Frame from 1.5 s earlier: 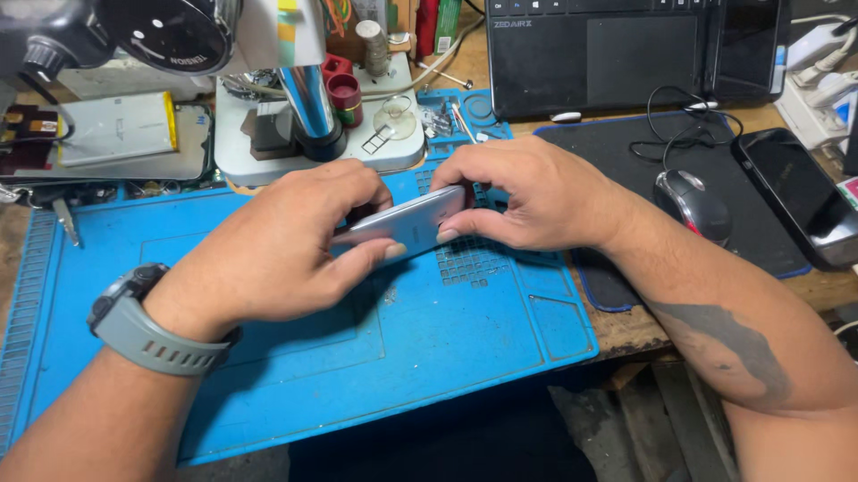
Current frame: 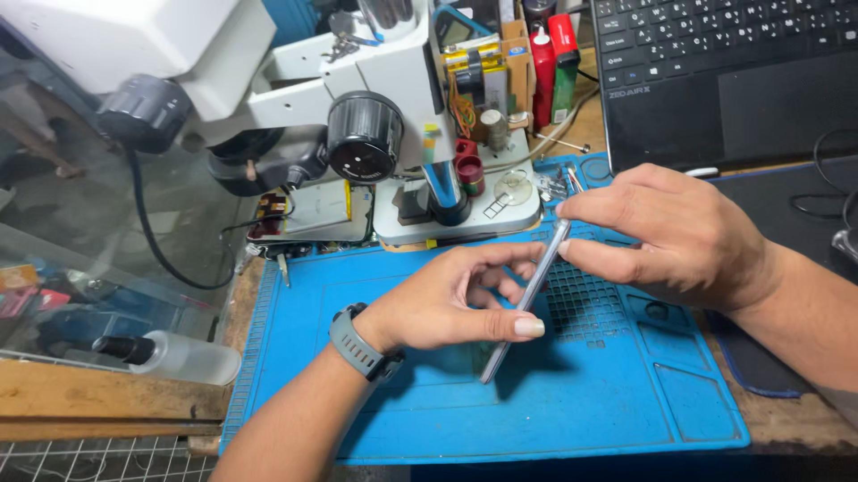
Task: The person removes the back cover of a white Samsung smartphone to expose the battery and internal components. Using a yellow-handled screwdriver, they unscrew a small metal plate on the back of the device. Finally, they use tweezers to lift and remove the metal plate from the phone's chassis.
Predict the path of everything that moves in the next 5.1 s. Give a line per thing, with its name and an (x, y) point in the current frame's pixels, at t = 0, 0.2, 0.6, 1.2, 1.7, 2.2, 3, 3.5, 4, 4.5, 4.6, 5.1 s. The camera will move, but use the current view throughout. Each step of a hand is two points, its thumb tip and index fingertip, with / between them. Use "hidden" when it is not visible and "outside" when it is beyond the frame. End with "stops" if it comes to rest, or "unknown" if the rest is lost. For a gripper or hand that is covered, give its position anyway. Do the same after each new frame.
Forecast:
white Samsung smartphone body: (526, 301) (487, 314) (465, 303) (461, 306) (457, 302) (451, 301) (446, 295) (412, 234) (428, 233) (433, 243) (429, 242) (419, 228)
silver-white phone back cover: (530, 303) (494, 314) (474, 305) (471, 312) (466, 307) (471, 309) (471, 297) (531, 324) (480, 307) stops
black Samsung battery: hidden hidden hidden hidden hidden hidden hidden (403, 271) (421, 269) (439, 275) (439, 260) (546, 232)
left hand: (530, 334)/(553, 258) (502, 348)/(522, 268) (476, 330)/(491, 268) (474, 322)/(496, 271) (467, 322)/(490, 256) (460, 326)/(490, 257) (451, 308)/(489, 251) (379, 213)/(450, 208) (382, 206)/(456, 199) (398, 217)/(470, 225) (396, 214)/(470, 228) (413, 253)/(433, 177)
right hand: (582, 249)/(568, 248) (555, 261)/(531, 257) (508, 258)/(515, 243) (513, 252)/(526, 252) (488, 280)/(518, 233) (492, 291)/(520, 252) (501, 296)/(501, 274) (535, 289)/(499, 236) (500, 262)/(524, 218) (461, 314)/(469, 335) (483, 303)/(485, 311) (540, 225)/(513, 192)

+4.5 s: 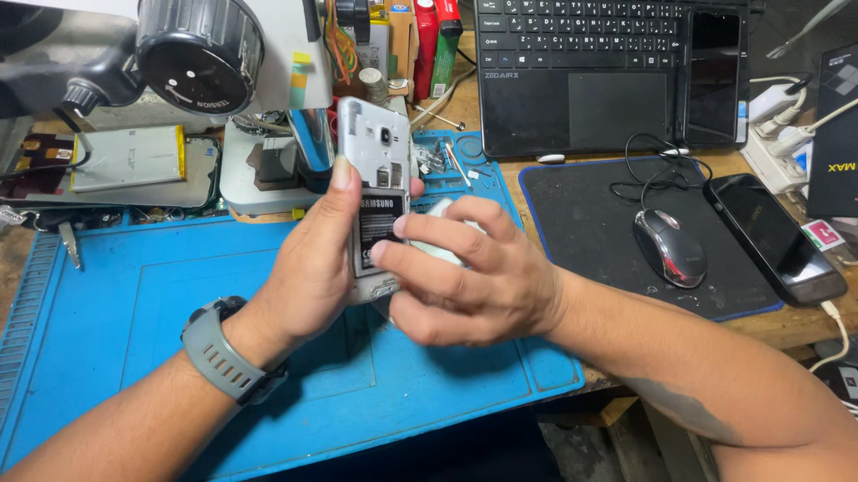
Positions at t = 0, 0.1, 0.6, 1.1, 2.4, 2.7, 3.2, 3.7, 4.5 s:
white Samsung smartphone body: (374, 201) (369, 200) (360, 178) (333, 286) (372, 319) stops
silver-white phone back cover: (436, 250) (436, 250) (436, 250) (436, 250) (424, 221) (423, 225) (441, 226) (436, 228) (488, 180)
black Samsung battery: (379, 232) (380, 213) (488, 195) (470, 249) (511, 204) (519, 158) (464, 208) (453, 218) (505, 178)
left hand: (336, 167)/(414, 183) (333, 164)/(413, 186) (352, 198)/(376, 122) (331, 304)/(360, 270) (405, 250)/(396, 235) (389, 270)/(377, 260) (348, 210)/(350, 196) (340, 226)/(312, 221) (329, 240)/(310, 226)
right hand: (401, 272)/(410, 292) (425, 261)/(427, 267) (484, 187)/(458, 152) (461, 277)/(456, 233) (512, 226)/(524, 200) (505, 143)/(495, 117) (466, 189)/(474, 184) (463, 264)/(460, 212) (505, 221)/(510, 167)

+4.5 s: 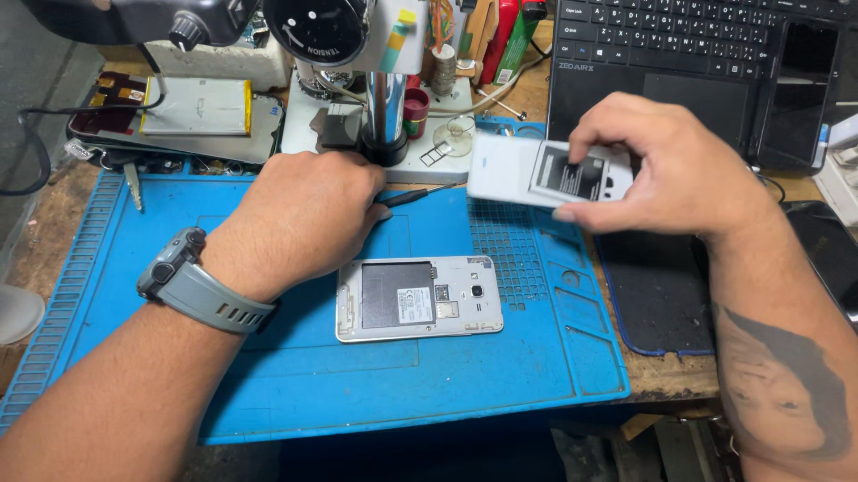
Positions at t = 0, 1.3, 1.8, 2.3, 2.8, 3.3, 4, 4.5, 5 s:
white Samsung smartphone body: (418, 297) (418, 297) (432, 308) (430, 316) stops
silver-white phone back cover: (550, 174) (526, 202) (526, 200) (477, 219) (463, 226) (463, 226) (463, 226) (449, 229) (450, 224)
black Samsung battery: (568, 174) (542, 201) (546, 199) (501, 221) (486, 226) stops
black screwdriver with yellow cap: (390, 202) (570, 142) (555, 172) (512, 204) (546, 174) (561, 128) (530, 176) (495, 218) (517, 193)
left hand: (383, 218)/(365, 202) (455, 249)/(453, 207) (453, 360)/(438, 276) (361, 156)/(338, 186) (355, 139)/(349, 118) (395, 148)/(380, 54) (390, 139)/(366, 82) (411, 249)/(400, 230) (429, 262)/(411, 224)
right hand: (564, 218)/(577, 163) (544, 179)/(562, 142) (532, 248)/(541, 174) (489, 272)/(490, 192) (507, 192)/(541, 166) (553, 140)/(546, 142) (525, 202)/(560, 106) (490, 230)/(494, 166) (514, 204)/(530, 142)

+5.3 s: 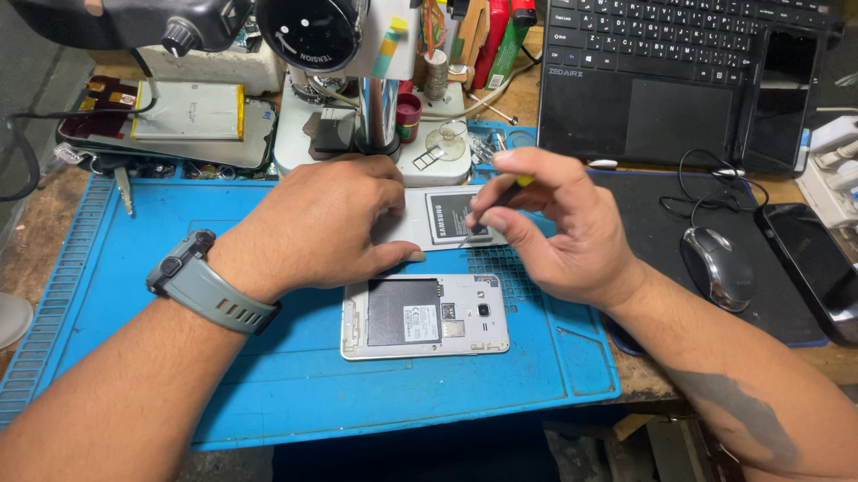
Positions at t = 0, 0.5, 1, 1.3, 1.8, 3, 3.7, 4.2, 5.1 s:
black screwdriver with yellow cap: (496, 206) (469, 242) (460, 248) (462, 243) stops
left hand: (411, 260)/(383, 219) (419, 306)/(407, 259) (421, 381)/(404, 279) (413, 296)/(396, 269) (409, 272)/(418, 258) (423, 280)/(433, 270) (438, 290)/(433, 277) (443, 291)/(440, 279) (444, 287)/(430, 276)
right hand: (491, 219)/(501, 159) (471, 253)/(468, 199) (450, 273)/(449, 226) (462, 257)/(446, 215) (473, 261)/(458, 210) (466, 258)/(464, 209) (472, 248)/(466, 198) (471, 249)/(465, 199) (472, 254)/(461, 186)

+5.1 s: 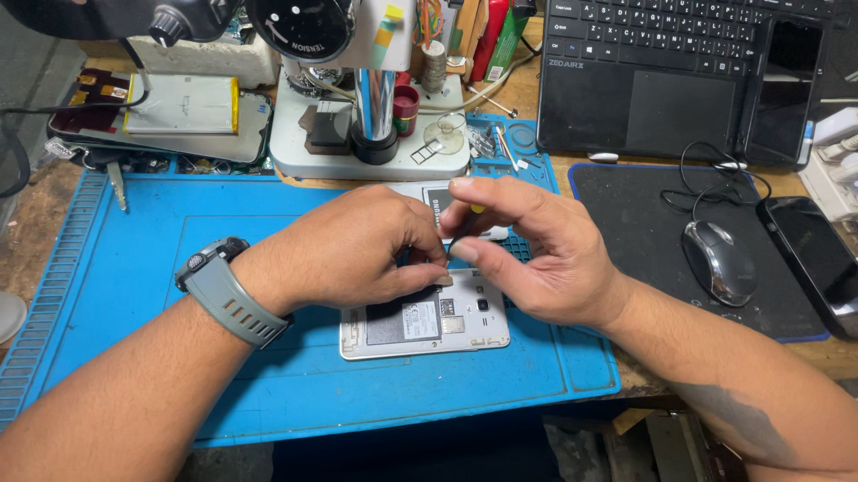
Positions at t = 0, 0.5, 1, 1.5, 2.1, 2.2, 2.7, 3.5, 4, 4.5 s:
black screwdriver with yellow cap: (459, 237) (463, 232) (461, 236) (461, 241) (463, 231) (477, 218) (489, 208) stops
left hand: (441, 285)/(428, 273) (414, 282)/(425, 269) (414, 279)/(426, 272) (427, 286)/(427, 273) (438, 285)/(430, 272) (439, 281)/(428, 273) (443, 282)/(428, 262) (428, 291)/(422, 268) (424, 268)/(418, 255) (418, 262)/(412, 248)
right hand: (469, 251)/(458, 183) (475, 242)/(468, 172) (472, 244)/(461, 177) (461, 257)/(455, 209) (472, 239)/(465, 171) (483, 228)/(487, 156) (495, 215)/(512, 138) (497, 214)/(513, 141) (496, 213)/(512, 141) (491, 218)/(499, 150)

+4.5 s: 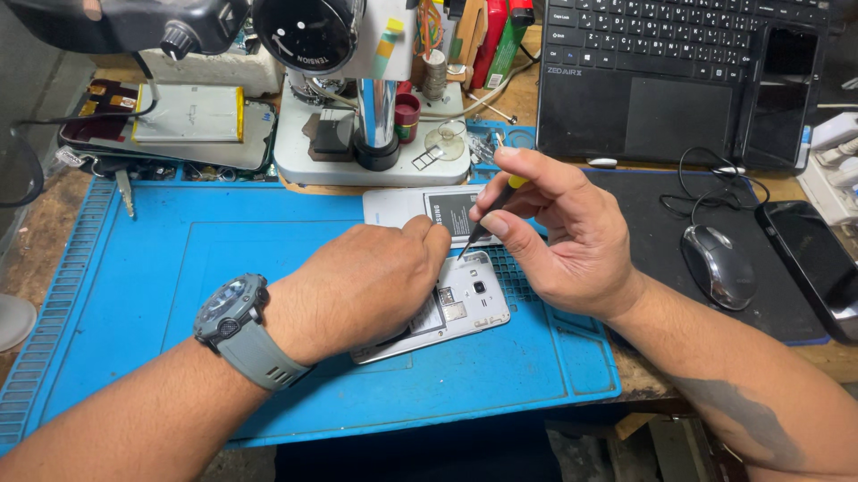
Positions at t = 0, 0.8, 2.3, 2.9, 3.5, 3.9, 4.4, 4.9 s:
black screwdriver with yellow cap: (488, 218) (483, 219) (479, 220) (483, 216) (481, 229) (460, 241) stops
left hand: (421, 268)/(415, 255) (423, 274)/(418, 260) (432, 271)/(424, 262) (436, 269)/(428, 262) (434, 271)/(424, 262) (400, 247)/(399, 234) (406, 270)/(409, 258) (429, 291)/(427, 274)
right hand: (494, 226)/(501, 159) (488, 224)/(491, 159) (485, 222)/(488, 159) (491, 219)/(497, 154) (484, 237)/(488, 171) (467, 241)/(465, 188) (462, 244)/(463, 191) (459, 253)/(458, 199)

